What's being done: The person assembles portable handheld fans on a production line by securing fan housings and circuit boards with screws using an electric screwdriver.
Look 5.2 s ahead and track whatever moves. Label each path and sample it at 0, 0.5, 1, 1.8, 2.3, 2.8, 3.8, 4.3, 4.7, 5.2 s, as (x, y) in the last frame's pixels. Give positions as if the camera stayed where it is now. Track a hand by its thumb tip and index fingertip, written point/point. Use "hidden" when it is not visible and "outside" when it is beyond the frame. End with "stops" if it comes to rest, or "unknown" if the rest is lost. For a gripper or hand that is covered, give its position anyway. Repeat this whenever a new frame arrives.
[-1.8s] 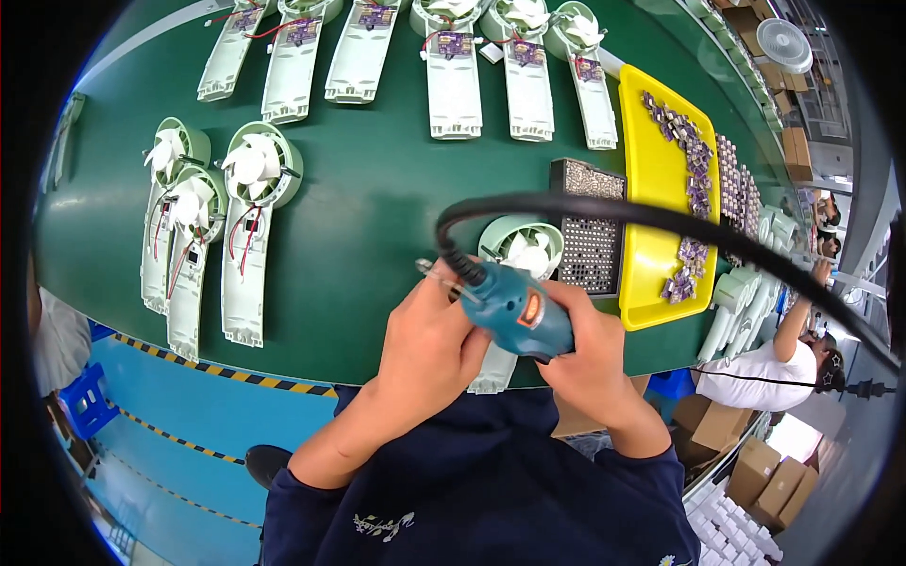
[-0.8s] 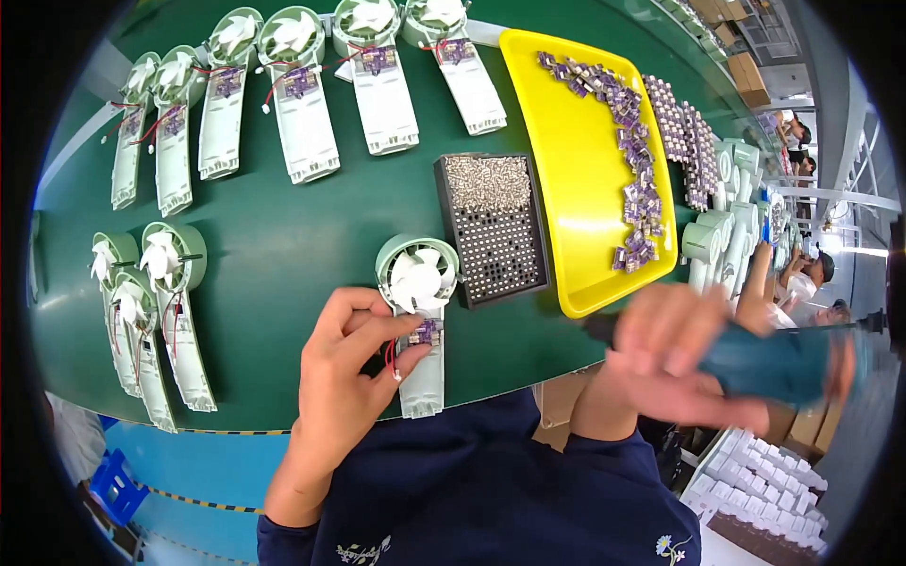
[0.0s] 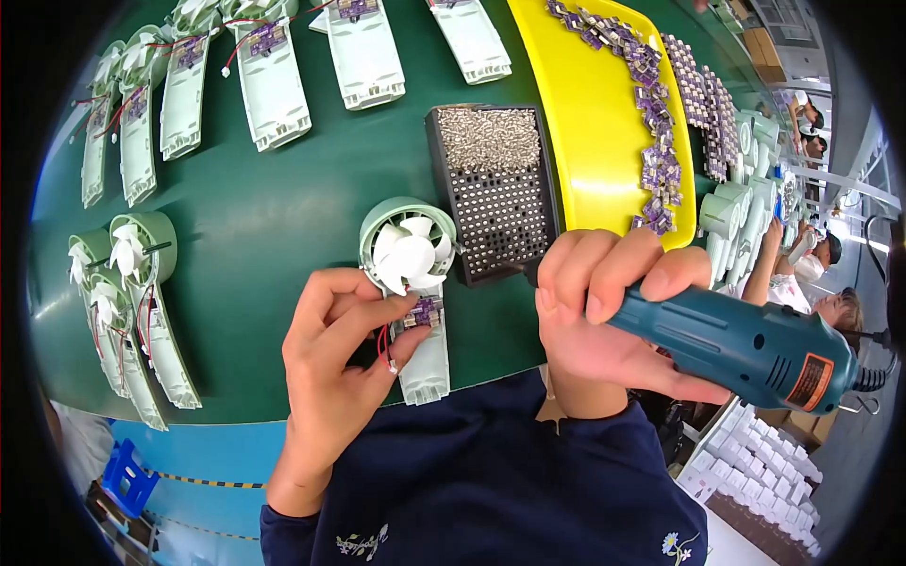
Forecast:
teal electric screwdriver: (708, 337) (711, 339) (714, 332) (704, 379) (641, 467) (613, 501) (664, 319) (646, 306) (701, 170) (651, 141)
pale green handheld fan housing: (415, 294) (418, 293) (418, 294) (436, 287) (443, 281) (445, 277) (229, 254) (70, 173) (74, 162) (74, 162)
small purple circuit board: (422, 313) (424, 311) (426, 312) (443, 301) (452, 295) (449, 290) (247, 243) (120, 191) (68, 165) (68, 165)
left hand: (414, 329)/(400, 304) (416, 329)/(402, 305) (415, 329)/(402, 303) (430, 321)/(418, 294) (436, 322)/(425, 292) (429, 322)/(428, 290) (225, 278)/(208, 230) (70, 170)/(73, 154) unknown
right hand: (731, 417)/(663, 290) (728, 419)/(664, 291) (731, 415)/(681, 287) (714, 469)/(693, 326) (642, 548)/(595, 436) (600, 555)/(547, 455) (688, 344)/(634, 308) (668, 333)/(614, 301) (671, 195)/(683, 180) (648, 176)/(667, 160)

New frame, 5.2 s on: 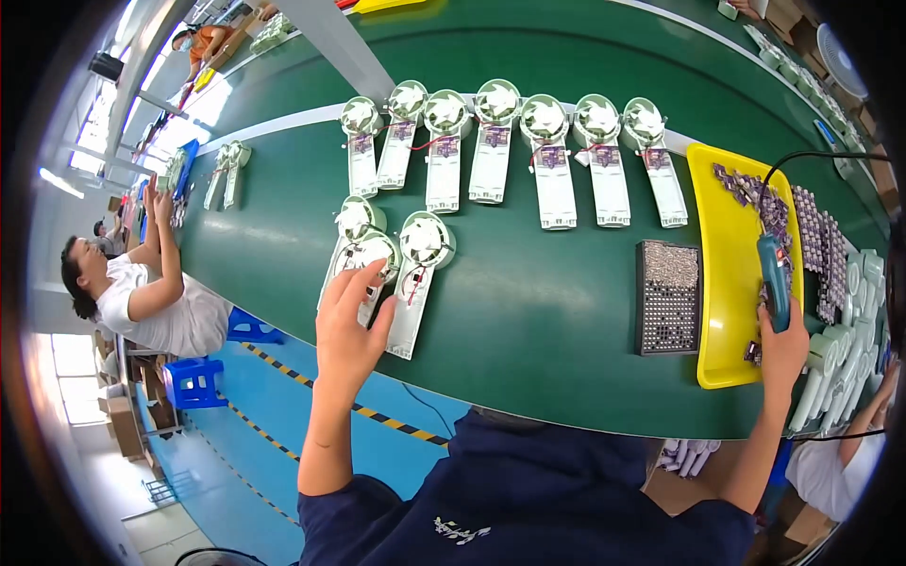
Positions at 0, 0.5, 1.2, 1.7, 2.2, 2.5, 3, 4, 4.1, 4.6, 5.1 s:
teal electric screwdriver: (774, 283) (737, 291) (659, 361) (583, 347) (589, 346) (575, 353) (571, 362) (772, 389) (771, 384) (781, 402) (769, 431)
pale green handheld fan housing: (415, 279) (432, 295) (568, 349) (564, 355) (564, 356) (566, 353) (568, 346) (605, 346) stops
left hand: (393, 300)/(387, 268) (412, 302)/(422, 288) (549, 342)/(546, 333) (552, 350)/(551, 327) (553, 347)/(549, 328) (548, 354)/(549, 331) (551, 379)/(561, 346) (597, 369)/(600, 345) (597, 370)/(600, 345) (598, 378)/(603, 347) (605, 399)/(618, 386)
right hand: (767, 314)/(784, 301) (729, 316)/(750, 300) (667, 371)/(680, 338) (576, 379)/(592, 331) (574, 376)/(597, 339) (589, 380)/(597, 343) (568, 401)/(590, 350) (769, 458)/(744, 344) (765, 457)/(741, 342) (799, 466)/(789, 367) (790, 482)/(771, 407)

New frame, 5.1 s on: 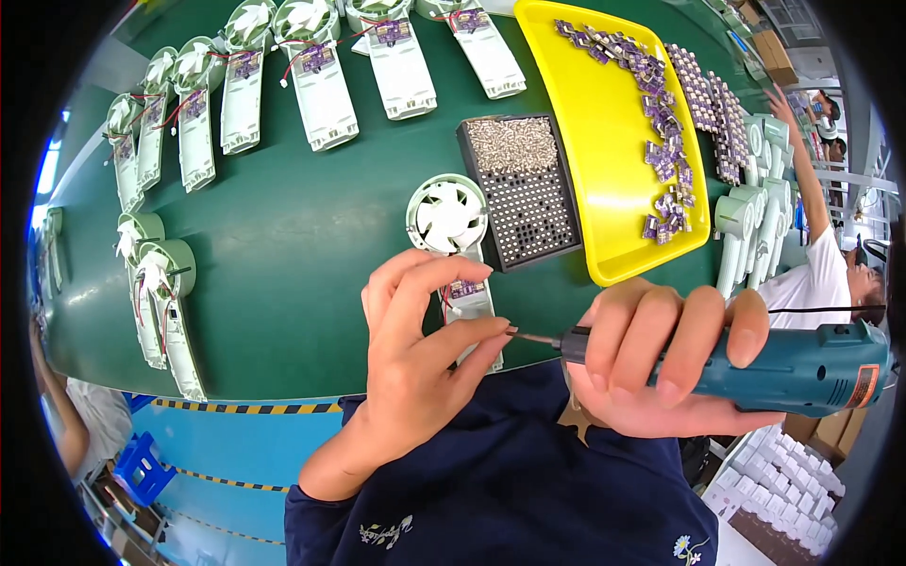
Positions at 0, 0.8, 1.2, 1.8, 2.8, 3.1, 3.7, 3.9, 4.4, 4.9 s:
teal electric screwdriver: (743, 368) (702, 399) (666, 394) (658, 394) (656, 289) (655, 286) (656, 292) (654, 273) (672, 125) (614, 145)
pale green handheld fan housing: (459, 269) (461, 270) (460, 274) (455, 269) (89, 187) (92, 176) (63, 173) stops
pale green handheld fan housing: (174, 314) (174, 314) (174, 314) (174, 314) (174, 314) (174, 314) (174, 314) (174, 314) (177, 293) (297, 301)
small purple circuit board: (464, 287) (468, 281) (467, 283) (461, 277) (95, 188) (99, 178) (84, 175) stops
small purple circuit board: hidden hidden hidden hidden hidden hidden hidden hidden (649, 157) (600, 190)
left hand: (484, 340)/(494, 324) (456, 315)/(461, 264) (457, 304)/(457, 268) (453, 300)/(458, 263) (99, 186)/(100, 174) (104, 176)/(107, 164) (127, 277)/(118, 255) (169, 356)/(149, 330) (185, 285)/(173, 255) (304, 290)/(299, 289)
right hand: (782, 425)/(746, 344) (709, 482)/(662, 377) (677, 469)/(603, 356) (623, 387)/(588, 335) (681, 306)/(630, 271) (678, 306)/(627, 269) (682, 312)/(634, 269) (681, 304)/(627, 265) (654, 163)/(672, 150) (609, 187)/(620, 176)

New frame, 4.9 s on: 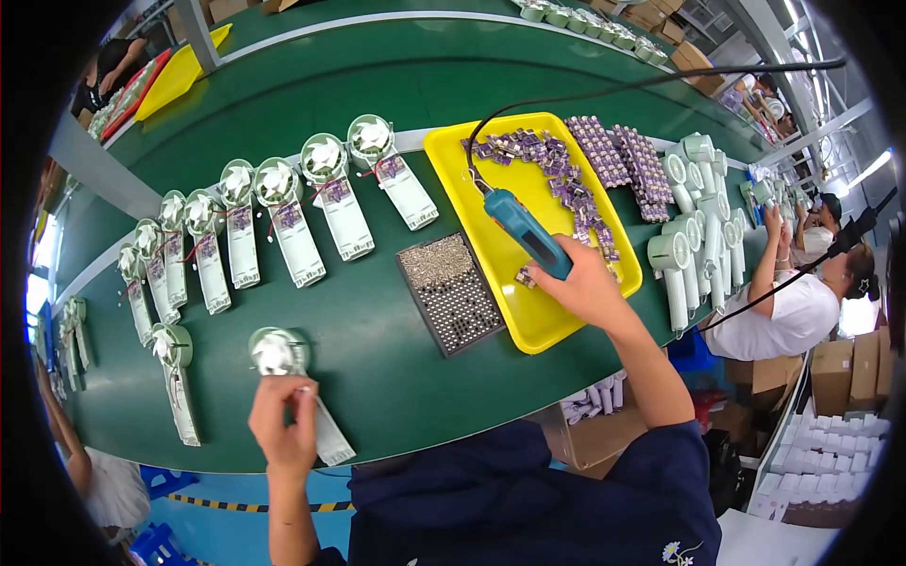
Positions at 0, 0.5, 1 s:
teal electric screwdriver: (529, 235) (521, 238) (460, 325)
pale green handheld fan housing: (300, 393) (330, 392) (334, 385)
small purple circuit board: (527, 276) (480, 322) (415, 382)
left hand: (305, 388)/(302, 387) (337, 381)/(329, 382) (338, 379)/(328, 377)
right hand: (532, 272)/(543, 259) (529, 272)/(540, 250) (429, 373)/(436, 332)

